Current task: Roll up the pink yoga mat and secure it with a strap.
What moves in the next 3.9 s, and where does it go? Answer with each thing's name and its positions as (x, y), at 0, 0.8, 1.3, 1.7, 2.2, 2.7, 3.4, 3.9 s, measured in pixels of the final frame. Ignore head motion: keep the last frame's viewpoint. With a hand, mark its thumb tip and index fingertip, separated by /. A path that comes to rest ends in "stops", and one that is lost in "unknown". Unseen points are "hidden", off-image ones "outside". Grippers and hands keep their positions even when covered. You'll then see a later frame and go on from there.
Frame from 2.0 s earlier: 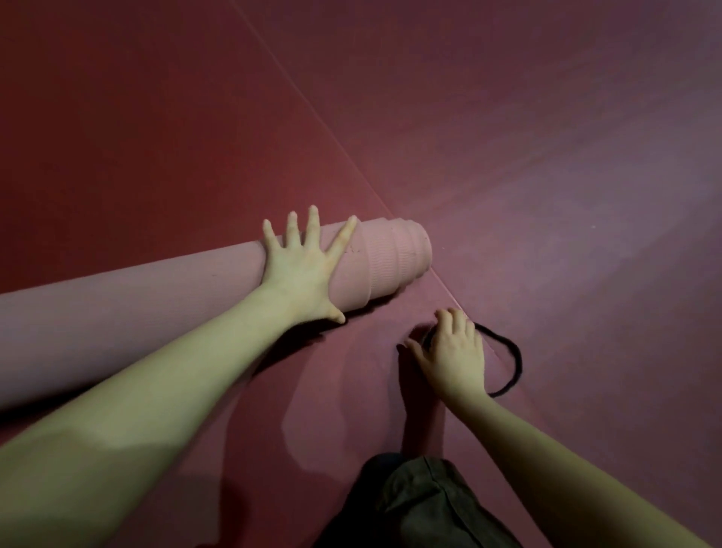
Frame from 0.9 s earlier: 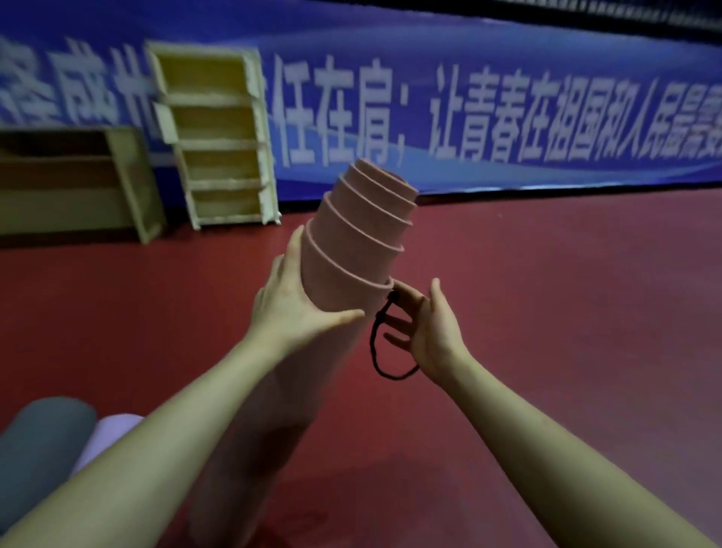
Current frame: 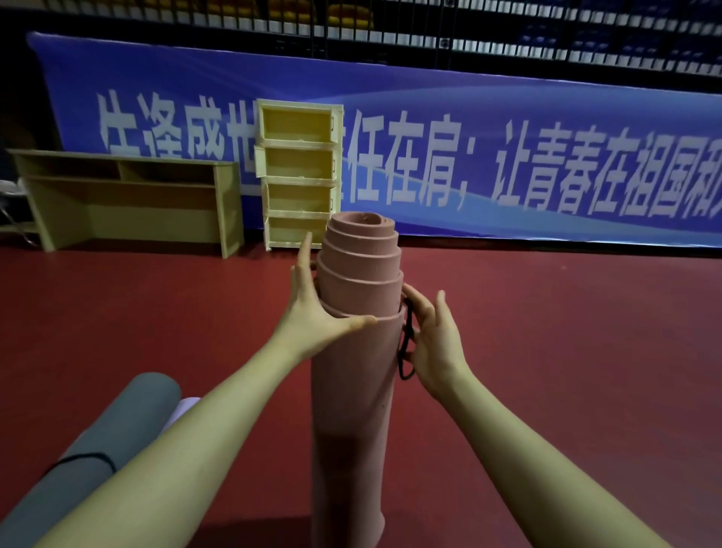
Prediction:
pink yoga mat: (354, 382) (347, 354) (360, 341) (374, 352) (375, 370) (376, 358) (386, 367) (384, 354)
black elastic strap loop: (406, 339) (399, 310) (414, 251) (428, 238) (444, 254) (429, 278) (393, 308) (394, 290)
left hand: (379, 323)/(311, 232) (366, 298)/(327, 207) (382, 286)/(364, 215) (394, 298)/(372, 234) (384, 301)/(359, 232) (398, 298)/(383, 228) (384, 265)/(392, 230) (380, 243)/(388, 235)
right hand: (431, 290)/(392, 287) (414, 257)/(381, 256) (422, 221)/(390, 216) (414, 258)/(403, 235) (406, 265)/(402, 234) (435, 257)/(425, 231) (425, 261)/(425, 262) (422, 239)/(424, 237)

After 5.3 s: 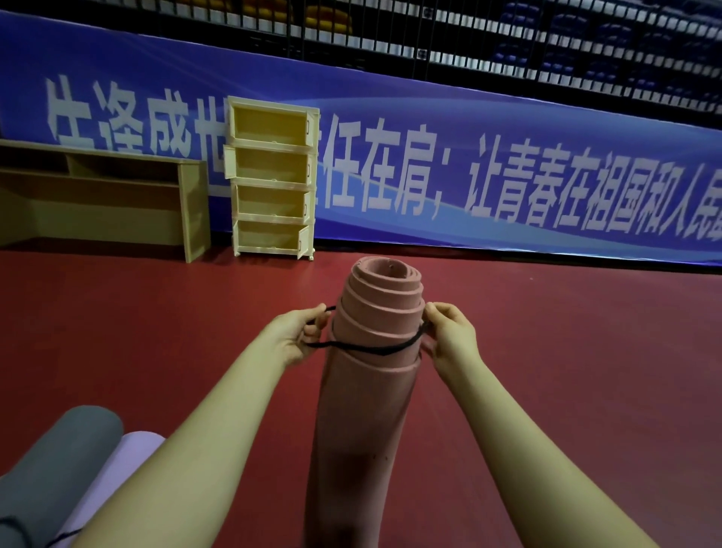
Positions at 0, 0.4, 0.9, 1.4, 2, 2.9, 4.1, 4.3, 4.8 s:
pink yoga mat: (361, 404) (361, 404) (361, 404) (361, 404) (361, 404) (327, 388) (341, 425) (334, 425) (333, 422)
black elastic strap loop: (372, 349) (360, 360) (348, 355) (350, 401) (345, 467) (325, 419) (319, 437) stops
left hand: (326, 310)/(328, 317) (310, 306)/(309, 313) (302, 317)/(295, 322) (293, 351)/(294, 349) (290, 415)/(292, 422) (302, 344)/(299, 335) (361, 337)/(333, 269) (348, 341)/(321, 279) (349, 348)/(315, 270)
right hand: (426, 309)/(425, 312) (418, 328)/(415, 329) (402, 328)/(401, 333) (408, 367)/(404, 367) (402, 425)/(404, 431) (414, 366)/(368, 358) (387, 312)/(388, 285) (376, 316)/(373, 291) (356, 286)/(344, 268)

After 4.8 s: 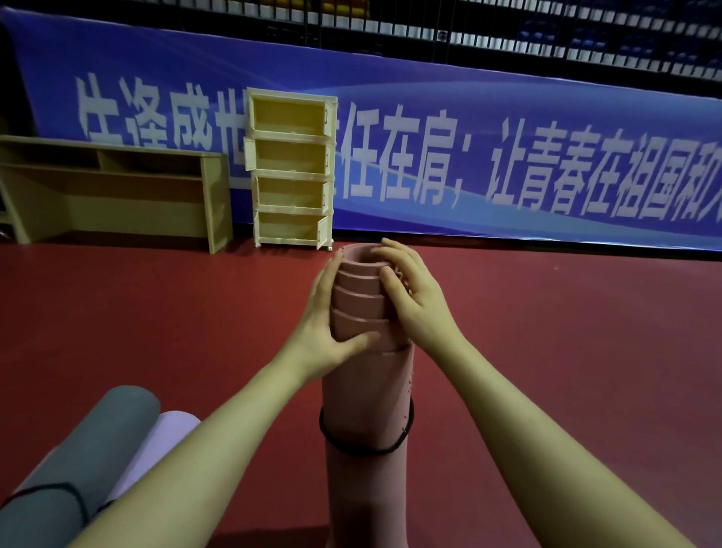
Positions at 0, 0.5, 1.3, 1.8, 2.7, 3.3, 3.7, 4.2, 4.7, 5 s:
pink yoga mat: (367, 395) (347, 354) (347, 368) (354, 376) (349, 387) (351, 383) (353, 378) (351, 373) (346, 368) (348, 387)
left hand: (378, 329)/(343, 254) (356, 265)/(347, 217) (356, 284)/(345, 235) (362, 293)/(335, 240) (367, 308)/(327, 236) (372, 301)/(334, 227) (363, 303)/(327, 230) (361, 300)/(331, 231) (369, 282)/(345, 220) (357, 296)/(341, 245)
right hand: (384, 268)/(371, 251) (374, 237)/(361, 226) (376, 256)/(366, 233) (379, 285)/(383, 244) (384, 344)/(384, 312) (385, 326)/(390, 326) (373, 323)/(382, 319) (374, 319)/(380, 316) (382, 305)/(387, 296) (383, 303)/(389, 275)

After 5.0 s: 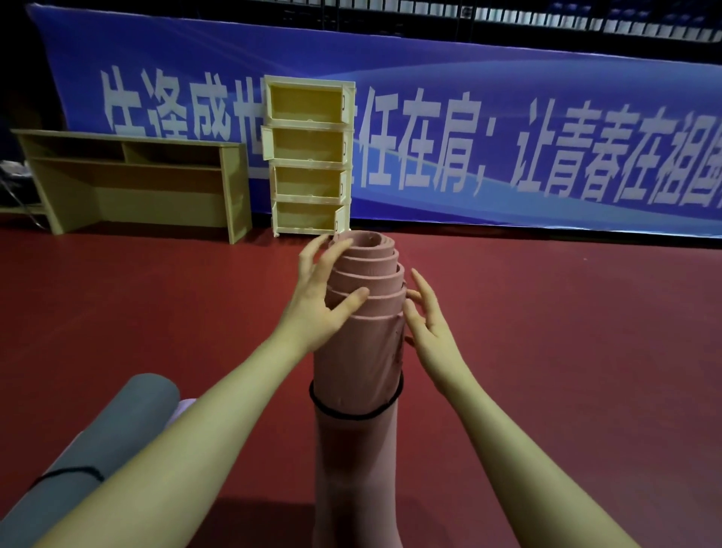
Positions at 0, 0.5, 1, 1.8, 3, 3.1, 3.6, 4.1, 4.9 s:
pink yoga mat: (358, 390) (349, 371) (358, 384) (361, 403) (374, 402) (373, 399) (375, 390) (374, 394) (380, 392)
left hand: (369, 292)/(353, 236) (370, 286)/(344, 220) (381, 303)/(350, 233) (376, 322)/(366, 278) (391, 337)/(351, 265) (389, 333)/(353, 264) (386, 313)/(384, 269) (384, 315)/(382, 271) (391, 317)/(369, 271)
right hand: (397, 299)/(405, 269) (414, 260)/(390, 248) (397, 247)/(383, 231) (393, 308)/(395, 276) (405, 316)/(407, 289) (407, 319)/(409, 291) (410, 311)/(411, 301) (409, 305)/(412, 308) (413, 297)/(420, 276)

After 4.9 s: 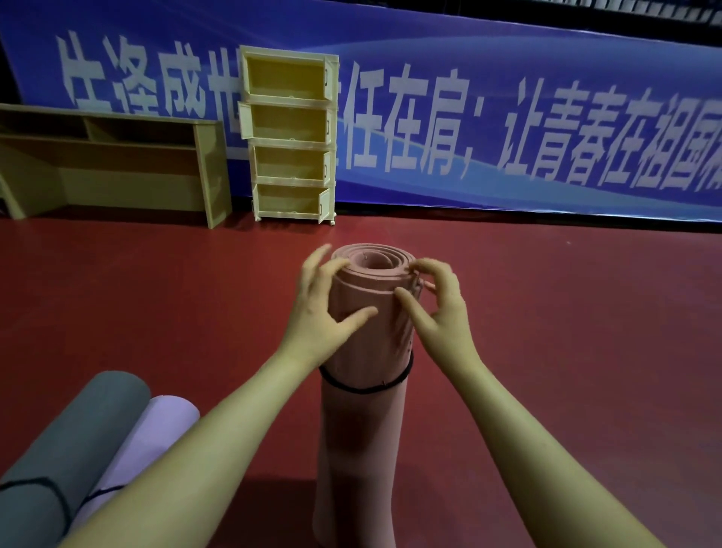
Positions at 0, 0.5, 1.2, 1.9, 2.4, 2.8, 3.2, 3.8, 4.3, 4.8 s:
pink yoga mat: (363, 395) (362, 340) (346, 371) (376, 404) (366, 394) (371, 396) (372, 390) (364, 392) (365, 405) (411, 406)
black elastic strap loop: (365, 390) (362, 333) (341, 372) (356, 403) (350, 392) (357, 393) (362, 385) (355, 388) (350, 407) (400, 410)
left hand: (375, 311)/(351, 259) (377, 277)/(320, 200) (356, 315)/(323, 261) (339, 358)/(312, 303) (329, 349)/(313, 295) (335, 354)/(320, 296) (347, 335)/(335, 284) (332, 328)/(323, 289) (331, 345)/(328, 303) (386, 349)/(367, 286)
right hand: (400, 288)/(407, 264) (400, 241)/(417, 209) (356, 328)/(382, 286) (362, 354)/(370, 314) (351, 318)/(351, 290) (359, 311)/(358, 298) (360, 302)/(361, 297) (347, 308)/(344, 289) (349, 351)/(362, 307) (407, 345)/(427, 300)

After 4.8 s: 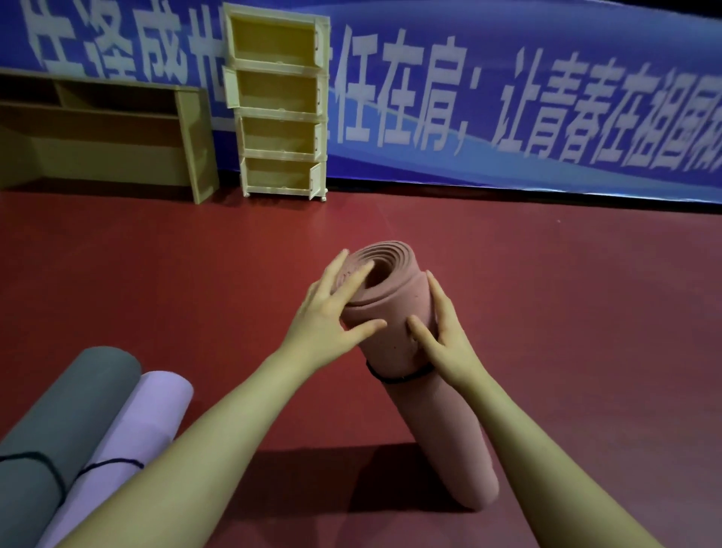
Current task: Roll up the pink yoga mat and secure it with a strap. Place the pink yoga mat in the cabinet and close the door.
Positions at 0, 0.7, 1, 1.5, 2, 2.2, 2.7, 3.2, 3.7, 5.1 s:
pink yoga mat: (411, 375) (373, 340) (309, 372) (281, 435) (279, 432) (283, 431) (286, 436) (285, 433) (284, 435) outside
black elastic strap loop: (402, 379) (358, 330) (299, 359) (224, 432) (238, 396) (233, 425) (234, 416) (229, 428) (227, 422) outside
left hand: (385, 319)/(366, 256) (333, 277)/(311, 234) (253, 328)/(223, 286) (174, 437)/(156, 410) (246, 464)/(243, 415) (296, 442)/(299, 397) (306, 429)/(301, 406) (301, 417)/(296, 421) (290, 469)/(300, 399) outside
right hand: (406, 316)/(427, 271) (359, 295)/(375, 252) (288, 361)/(303, 298) (230, 435)/(222, 398) (278, 450)/(290, 402) (319, 449)/(332, 414) (330, 439)/(338, 416) (337, 422)/(338, 419) (323, 444)/(333, 410) outside

